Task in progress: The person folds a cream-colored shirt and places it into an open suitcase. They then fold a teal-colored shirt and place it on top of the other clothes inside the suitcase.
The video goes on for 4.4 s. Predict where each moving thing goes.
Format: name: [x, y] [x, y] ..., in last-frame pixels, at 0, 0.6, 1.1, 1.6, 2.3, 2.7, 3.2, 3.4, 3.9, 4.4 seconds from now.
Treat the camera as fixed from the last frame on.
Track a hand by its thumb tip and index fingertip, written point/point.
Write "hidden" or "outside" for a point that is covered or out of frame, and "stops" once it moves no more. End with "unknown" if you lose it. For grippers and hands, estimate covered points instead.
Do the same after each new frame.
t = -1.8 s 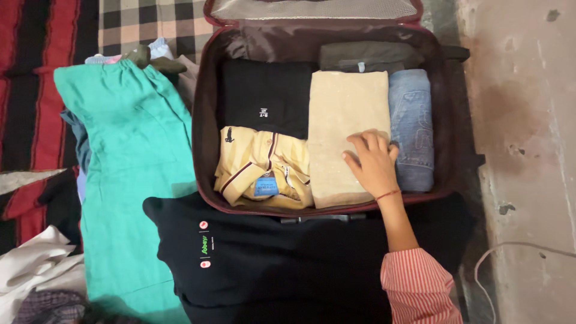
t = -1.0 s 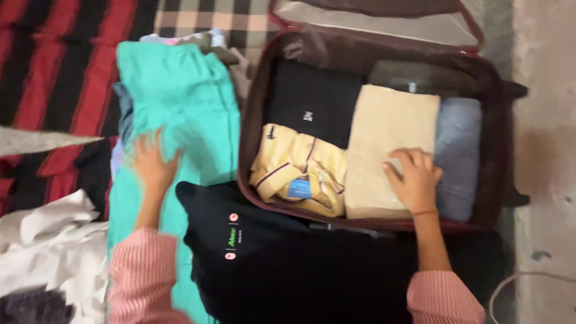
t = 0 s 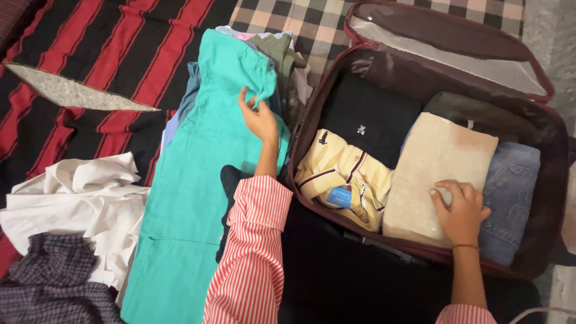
teal trousers: [200, 171] [207, 167] [222, 174] [218, 174] [235, 159] [222, 167] [217, 169] [214, 170] [252, 104] [412, 46]
left hand: [263, 103]/[250, 89] [278, 109]/[281, 106] [350, 190]/[353, 166] [350, 180]/[349, 164] [221, 156]/[216, 152] [204, 189]/[179, 175] [189, 205]/[177, 204] [169, 199]/[162, 199] [131, 106]/[101, 81] [348, 76]/[342, 23]
right hand: [433, 194]/[437, 187] [440, 192]/[443, 186] [358, 137]/[336, 132] [351, 146]/[341, 139] [327, 153]/[322, 149] [324, 167]/[321, 152] [316, 179]/[315, 158] [311, 185]/[310, 161] [395, 111]/[411, 84] [566, 72]/outside

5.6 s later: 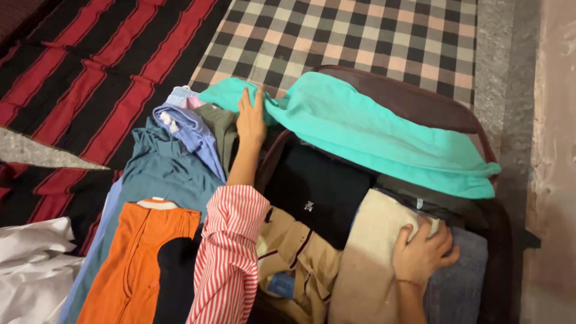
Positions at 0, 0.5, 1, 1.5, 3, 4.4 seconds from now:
teal trousers: [356, 121] [351, 122] [359, 141] [344, 192] [347, 169] [366, 183]
left hand: [255, 116]/[261, 87] [254, 109]/[256, 105] [326, 155]/[316, 139] [311, 240]/[306, 212] [301, 226]/[284, 187] [308, 223]/[298, 214]
right hand: [411, 226]/[423, 221] [408, 222]/[419, 217] [409, 226]/[421, 223] [410, 231]/[424, 226] [481, 95]/[487, 94] [402, 153]/[414, 142]

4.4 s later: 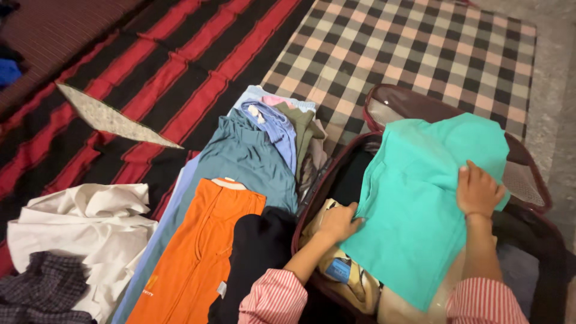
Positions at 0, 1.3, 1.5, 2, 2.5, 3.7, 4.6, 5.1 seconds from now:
teal trousers: [423, 193] [438, 217] [444, 261] [439, 260] [434, 225] stops
left hand: [363, 220]/[352, 211] [365, 234]/[355, 227] [361, 294]/[350, 280] [385, 315]/[368, 298] [393, 238]/[391, 231] [398, 246]/[380, 240] [391, 242]/[379, 242] [387, 219]/[378, 226]
right hand: [460, 172]/[471, 166] [457, 298]/[461, 291] outside outside [409, 238]/[412, 230] [408, 239]/[410, 240] [399, 241]/[405, 254] [396, 241]/[401, 246]

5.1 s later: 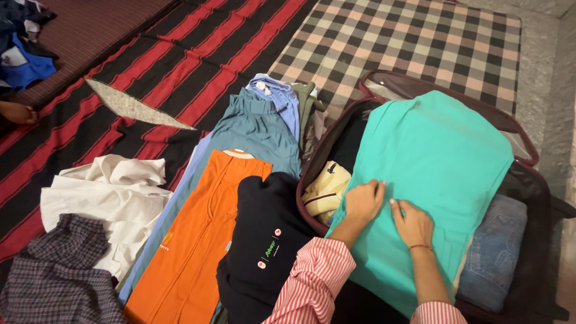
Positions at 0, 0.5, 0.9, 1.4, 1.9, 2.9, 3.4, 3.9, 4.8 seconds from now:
teal trousers: [425, 184] [427, 188] [430, 186] [430, 191] [427, 194] [426, 225] [424, 225] [419, 228] [419, 219]
left hand: [384, 182]/[376, 191] [383, 182]/[383, 187] [397, 206]/[390, 203] [396, 210]/[392, 206] [395, 214]/[394, 208] [362, 277]/[356, 247] [346, 281]/[348, 259] [323, 305]/[326, 268] [363, 243]/[355, 232]
right hand: [392, 203]/[398, 209] [394, 203]/[399, 209] [398, 207]/[403, 210] [399, 209]/[404, 213] [397, 226]/[403, 216] [420, 283]/[429, 271] [431, 307]/[471, 314] outside [445, 306]/[457, 309]

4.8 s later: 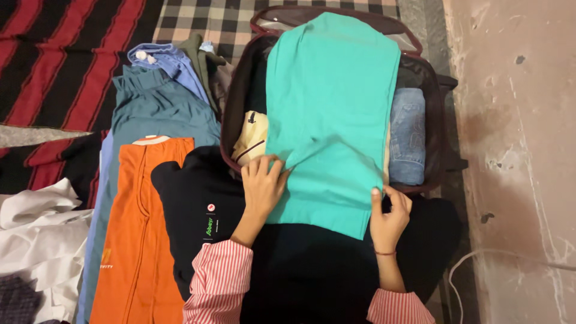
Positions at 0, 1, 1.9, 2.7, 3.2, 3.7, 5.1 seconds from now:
teal trousers: [331, 126] [329, 124] [325, 163] [324, 166] [322, 162] [329, 146] [326, 136]
left hand: [290, 168]/[280, 162] [277, 200]/[282, 176] [247, 272]/[247, 259] [255, 261]/[269, 256] [273, 268]/[270, 261] [272, 215]/[277, 223] [295, 232]/[301, 207]
right hand: [372, 191]/[382, 189] [351, 210]/[362, 194] [351, 304]/[356, 307] [357, 308]/[346, 287] [368, 289]/[365, 272] [370, 242]/[367, 236] [307, 239]/[304, 213]

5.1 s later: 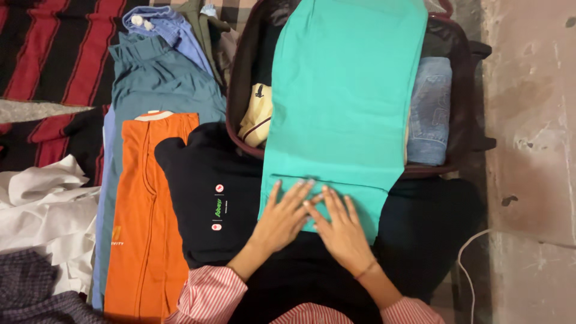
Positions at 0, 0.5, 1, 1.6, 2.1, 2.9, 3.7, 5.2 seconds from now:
teal trousers: [342, 112] [339, 113] [341, 109] [340, 117] [343, 101] [340, 99] [343, 97] [353, 59]
left hand: [307, 216]/[314, 191] [258, 195]/[277, 173] [268, 180]/[278, 174] [270, 196]/[281, 184] [279, 170]/[268, 180] [253, 168]/[277, 142] [283, 172]/[290, 153] [311, 136]/[311, 92]
right hand: [321, 222]/[318, 197] [392, 208]/[394, 198] [384, 215]/[378, 203] [384, 223]/[391, 213] [391, 202]/[392, 202] [380, 198]/[384, 194] [398, 199]/[397, 187] [378, 149]/[393, 114]

